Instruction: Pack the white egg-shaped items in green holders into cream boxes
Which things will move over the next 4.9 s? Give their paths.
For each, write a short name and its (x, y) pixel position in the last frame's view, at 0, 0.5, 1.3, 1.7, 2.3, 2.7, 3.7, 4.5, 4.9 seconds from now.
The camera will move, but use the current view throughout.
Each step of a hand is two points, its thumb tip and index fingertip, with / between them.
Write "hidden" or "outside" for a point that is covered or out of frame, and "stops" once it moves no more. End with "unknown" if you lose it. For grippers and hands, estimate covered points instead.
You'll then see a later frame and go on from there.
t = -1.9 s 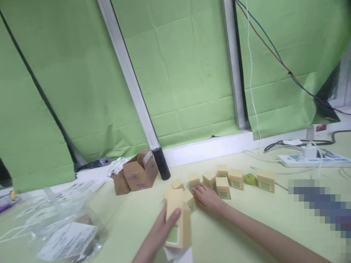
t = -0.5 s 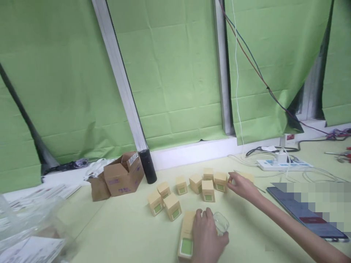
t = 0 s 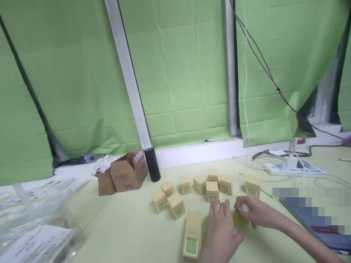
green holder cap: (240, 218) outside (214, 209) (222, 209) (225, 209) (228, 215) (213, 199) (217, 225) (217, 222)
white egg-shaped item: hidden (256, 202) (239, 215) (239, 219) (240, 216) (242, 216) (238, 209) (224, 227) (224, 227)
clear plastic cover: (221, 219) (215, 213) stops
left hand: (245, 235)/(233, 205) outside/(272, 242) (212, 207)/(214, 204) (220, 214)/(221, 211) (221, 212)/(225, 209) (226, 219)/(227, 223) (207, 204)/(213, 203) (217, 213)/(226, 214) (216, 214)/(224, 214)
right hand: (238, 209)/(238, 210) (247, 193)/(246, 194) (223, 210)/(222, 210) (225, 216)/(226, 218) (228, 214)/(226, 217) (231, 218)/(234, 220) (232, 211)/(227, 196) (225, 232)/(210, 213) (225, 232)/(212, 214)

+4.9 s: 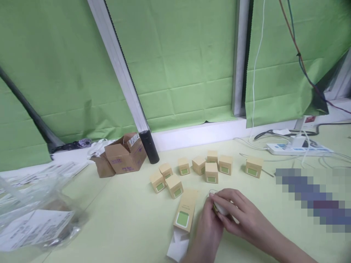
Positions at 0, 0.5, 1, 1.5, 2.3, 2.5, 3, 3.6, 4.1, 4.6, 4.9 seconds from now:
green holder cap: (215, 208) (215, 209) (215, 210) (216, 207) (216, 202) (214, 206) (216, 214) (218, 215) (227, 204) (235, 195) (223, 204)
white egg-shaped item: (222, 209) (222, 211) (223, 209) (223, 214) (224, 211) (225, 212) (224, 214) (226, 211) (222, 211) (233, 184) hidden
left hand: (213, 196)/(222, 196) (215, 197)/(227, 196) (215, 196)/(227, 205) (218, 202)/(229, 209) (220, 201)/(227, 203) (224, 205)/(228, 204) (235, 225)/(227, 208) (216, 197)/(225, 205) (217, 200)/(223, 203) (223, 218)/(219, 196) (235, 225)/(220, 202)
right hand: (223, 213)/(210, 197) (221, 213)/(209, 199) (226, 216)/(214, 200) (223, 216)/(209, 204) (222, 218)/(216, 192) (224, 219)/(216, 207) (233, 220)/(212, 204) (226, 219)/(214, 204) (224, 221)/(211, 196) (231, 184)/(225, 173) (220, 209)/(211, 195)

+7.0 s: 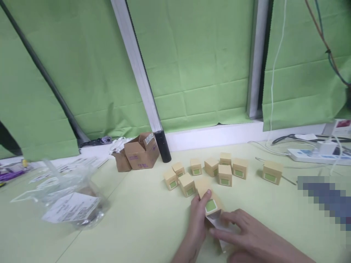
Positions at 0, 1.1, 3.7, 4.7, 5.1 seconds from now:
cream box with green label: (210, 199) (230, 208) (219, 203) (218, 202) (217, 173)
cream box with green label: (187, 185) (187, 185) (187, 185) (184, 180) (182, 176)
cream box with green label: (225, 175) (225, 175) (225, 175) (194, 177) (194, 176)
cream box with green label: (272, 172) (272, 172) (267, 172) (206, 176) (205, 175)
left hand: (211, 190)/(215, 190) (236, 221)/(220, 193) (184, 189)/(185, 176) (200, 189)/(191, 162) (205, 177)/(205, 165)
right hand: (234, 255)/(214, 227) (234, 204)/(231, 207) (259, 164)/(257, 159) (218, 211)/(209, 189) (217, 173)/(214, 165)

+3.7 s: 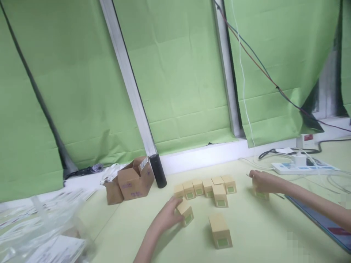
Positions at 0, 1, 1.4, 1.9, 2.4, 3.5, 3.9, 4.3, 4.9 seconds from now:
cream box with green label: (220, 231) (219, 230) (215, 197) (215, 196) (214, 196) (225, 199) (228, 193) stops
cream box with green label: (185, 212) (183, 206) (181, 202) (181, 207) (181, 207) (193, 205) (195, 201) (196, 204) (211, 218)
cream box with green label: (198, 188) (198, 188) (198, 188) (198, 188) (195, 183) (210, 184) (212, 181) stops
cream box with green label: (208, 188) (208, 188) (208, 188) (208, 188) hidden (220, 183) (222, 179) stops
cream box with green label: (220, 196) (193, 203) (193, 202) (192, 201) (192, 201) (202, 200) (205, 196) stops
cream box with green label: (229, 184) (229, 184) (229, 184) (233, 191) (226, 198) (240, 199) (242, 194) (241, 191) (241, 191)
cream box with green label: (261, 190) (204, 200) (203, 199) (204, 199) (203, 197) (213, 198) (217, 194) stops
left hand: (184, 218)/(183, 202) (199, 216)/(188, 186) (204, 201)/(202, 188) (182, 196)/(168, 181) (202, 205)/(193, 177) (206, 204)/(196, 185) (207, 189)/(197, 177) (201, 214)/(194, 200) (210, 231)/(212, 221)
right hand: (252, 183)/(249, 178) (219, 240)/(209, 215) (215, 196)/(211, 188) (235, 187)/(233, 185) (211, 204)/(199, 178) (220, 198)/(213, 180) (225, 194)/(217, 173) (234, 215)/(226, 205) (219, 238)/(214, 220)

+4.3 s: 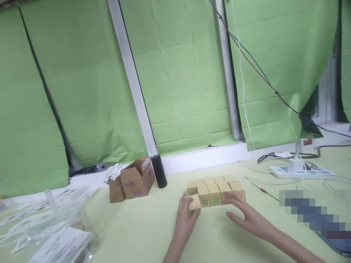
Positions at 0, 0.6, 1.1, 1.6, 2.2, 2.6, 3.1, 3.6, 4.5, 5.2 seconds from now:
cream box with green label: (194, 202) (208, 217) (205, 224) (205, 229) (211, 232) (192, 212) (190, 212) (155, 208) (142, 225) (142, 225)
cream box with green label: (192, 188) (192, 188) (192, 188) (192, 188) (192, 188) (192, 188) (192, 188) (195, 197) (200, 219) (181, 204)
left hand: (198, 212)/(193, 199) (206, 228)/(209, 219) (211, 234)/(203, 209) (203, 241)/(208, 215) (203, 243)/(215, 222) (192, 219)/(188, 203) (189, 204)/(194, 203) (157, 200)/(156, 204) (194, 229)/(201, 210) (184, 210)/(171, 198)
right hand: (229, 214)/(222, 204) (215, 234)/(210, 218) (214, 229)/(213, 220) (216, 237)/(218, 230) (219, 224)/(214, 228) (226, 206)/(225, 210) (204, 213)/(194, 210) (182, 190)/(179, 183) (209, 219)/(205, 218) (214, 219)/(211, 226)

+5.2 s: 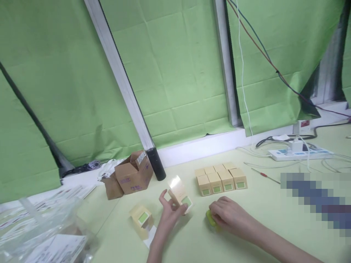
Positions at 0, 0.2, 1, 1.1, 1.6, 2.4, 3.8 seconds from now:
cream box with green label: (181, 197) (192, 200) (166, 197) (164, 204) (161, 213) stops
cream box with green label: (200, 173) (200, 173) (200, 174) (200, 174) (193, 194) (200, 208) hidden
green holder with clear cover: hidden hidden hidden hidden hidden (207, 204) (241, 219)
left hand: (185, 203)/(170, 191) (194, 199)/(193, 197) (171, 197)/(159, 193) (169, 202)/(154, 194) (193, 208)/(186, 186) (194, 213)/(197, 201) unknown
right hand: (216, 210)/(214, 217) (208, 212)/(197, 207) (191, 184)/(188, 178) (191, 176)/(189, 170) (191, 204)/(189, 185) (217, 201)/(215, 203) (191, 187)/(186, 181)

